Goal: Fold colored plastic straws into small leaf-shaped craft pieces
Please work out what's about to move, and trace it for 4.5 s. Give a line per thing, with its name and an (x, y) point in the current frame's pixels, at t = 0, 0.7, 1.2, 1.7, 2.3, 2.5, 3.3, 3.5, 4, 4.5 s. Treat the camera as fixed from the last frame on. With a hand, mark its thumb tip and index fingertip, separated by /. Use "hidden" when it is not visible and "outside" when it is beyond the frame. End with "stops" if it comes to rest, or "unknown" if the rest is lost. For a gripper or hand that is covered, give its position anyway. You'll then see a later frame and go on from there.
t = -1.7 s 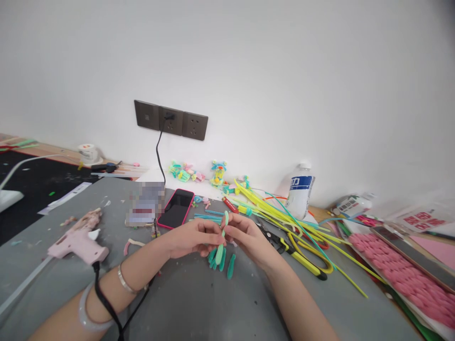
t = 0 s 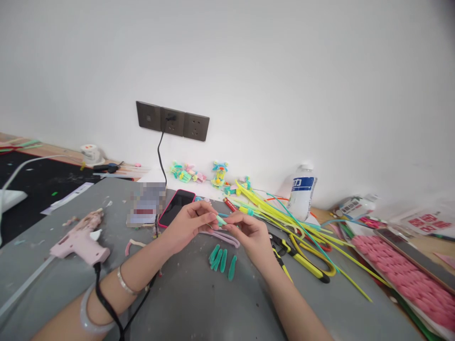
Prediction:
light green pipe cleaner folded into a leaf: (220, 221) (219, 231) (221, 222) (217, 230) (215, 228) (217, 230) (216, 232) (217, 231) (218, 230) (218, 224)
left hand: (217, 213)/(214, 216) (222, 222)/(217, 221) (221, 218)/(220, 217) (225, 230)/(221, 224) (221, 227)/(214, 227) (223, 231)/(215, 232) (222, 228)/(216, 230) (221, 222)/(217, 224) (221, 219)/(215, 221) (219, 215)/(213, 216)
right hand: (225, 224)/(224, 225) (216, 238)/(221, 236) (214, 230)/(224, 234) (216, 234)/(222, 239) (223, 224)/(224, 228) (227, 220)/(227, 225) (227, 222)/(227, 228) (227, 222)/(227, 228) (225, 224)/(226, 230) (222, 225)/(219, 226)

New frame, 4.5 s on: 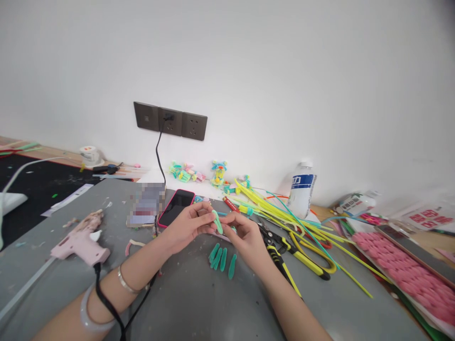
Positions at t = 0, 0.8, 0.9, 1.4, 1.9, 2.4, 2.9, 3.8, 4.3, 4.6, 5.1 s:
left hand: (218, 214)/(212, 215) (219, 226)/(215, 225) (218, 229)/(215, 227) (217, 220)/(215, 218) (221, 226)/(213, 225) (218, 223)/(218, 221) (219, 222)/(220, 223) (227, 232)/(218, 232) (224, 222)/(221, 225) (224, 226)/(220, 227) (219, 227)/(215, 229)
right hand: (221, 224)/(218, 225) (221, 228)/(219, 233) (220, 231)/(220, 236) (224, 220)/(225, 220) (229, 219)/(225, 214) (232, 214)/(229, 217) (232, 217)/(230, 220) (226, 218)/(222, 214) (230, 212)/(232, 219) (230, 213)/(235, 221) (226, 216)/(232, 221)

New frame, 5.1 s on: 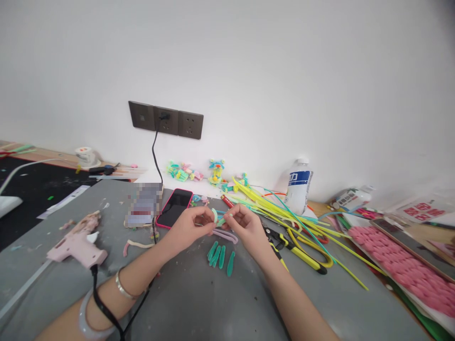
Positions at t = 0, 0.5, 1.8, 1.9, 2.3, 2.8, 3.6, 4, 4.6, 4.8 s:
left hand: (217, 225)/(213, 227) (216, 227)/(218, 226) (220, 221)/(216, 223) (219, 221)/(216, 223) (217, 223)/(219, 227) (218, 217)/(213, 213) (221, 228)/(219, 224) (217, 226)/(218, 228) stops
right hand: (224, 214)/(229, 219) (219, 222)/(223, 226) (221, 221)/(225, 218) (220, 222)/(225, 218) (220, 222)/(223, 219) (227, 220)/(222, 210) (221, 230)/(222, 226) (221, 222)/(223, 222) (224, 216)/(218, 219) (223, 220)/(221, 220)

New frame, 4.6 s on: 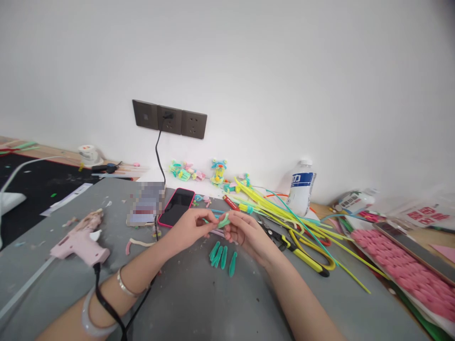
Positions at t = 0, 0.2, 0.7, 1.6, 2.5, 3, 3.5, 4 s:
light green pipe cleaner folded into a leaf: (224, 222) (224, 224) (225, 222) (219, 229) (225, 231) (222, 225) (218, 233) (218, 228)
left hand: (220, 225)/(216, 230) (224, 229)/(217, 230) (222, 229)/(220, 229) (226, 229)/(218, 234) (227, 235)/(224, 237) (226, 228)/(222, 232) (226, 231)/(217, 235) (223, 226)/(218, 230)
right hand: (226, 216)/(220, 220) (226, 221)/(224, 221) (227, 217)/(230, 222) (224, 217)/(221, 222) (228, 228)/(228, 230) (227, 223)/(226, 225) (223, 224)/(227, 227) (224, 219)/(224, 221)

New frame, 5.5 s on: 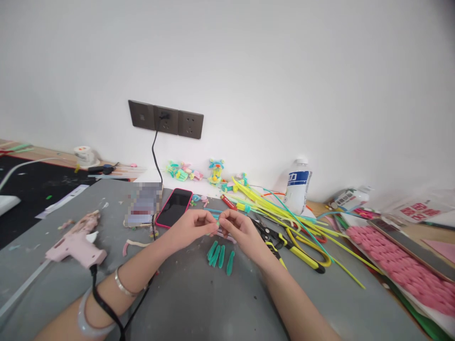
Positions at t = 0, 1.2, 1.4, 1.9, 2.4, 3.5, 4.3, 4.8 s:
light green pipe cleaner folded into a leaf: (218, 224) (220, 222) (219, 223) (213, 210) (216, 211) (216, 211) hidden hidden
long light green pipe cleaner: hidden hidden hidden hidden (218, 221) (245, 201) (241, 214) (242, 218)
left hand: (221, 226)/(215, 232) (221, 230)/(219, 226) (219, 228)/(215, 226) (214, 213)/(214, 210) (211, 210)/(214, 210) (213, 209)/(206, 211) (216, 220)/(214, 215) (216, 218)/(215, 217)
right hand: (218, 218)/(220, 226) (226, 210)/(226, 219) (240, 200)/(236, 211) (225, 221)/(221, 222) (230, 223)/(227, 222) (240, 205)/(241, 211) (227, 211)/(228, 216) (223, 214)/(230, 220)

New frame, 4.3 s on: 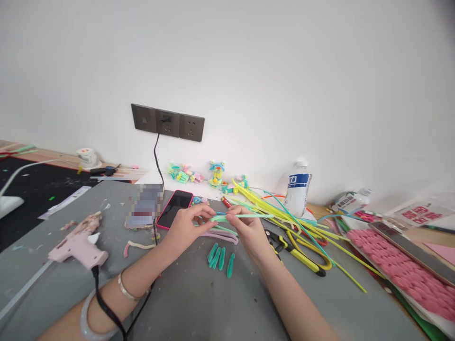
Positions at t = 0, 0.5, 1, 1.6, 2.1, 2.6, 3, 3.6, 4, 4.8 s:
long light green pipe cleaner: (242, 216) (243, 220) (241, 215) (238, 215) (239, 218) (239, 222) (240, 228) (244, 209) (240, 217) (234, 222)
left hand: (216, 222)/(215, 217) (216, 220)/(215, 219) (212, 215)/(211, 217) (212, 218)/(214, 222) (214, 221)/(216, 224) (215, 223)/(216, 229) (216, 226)/(219, 233) (216, 234)/(218, 237) (216, 234)/(215, 237) (222, 225)/(218, 234)
right hand: (227, 214)/(229, 218) (224, 216)/(230, 222) (229, 212)/(229, 215) (227, 213)/(227, 216) (228, 215)/(228, 221) (231, 217)/(228, 223) (231, 219)/(231, 227) (239, 209)/(238, 212) (231, 215)/(228, 217) (223, 223)/(222, 226)

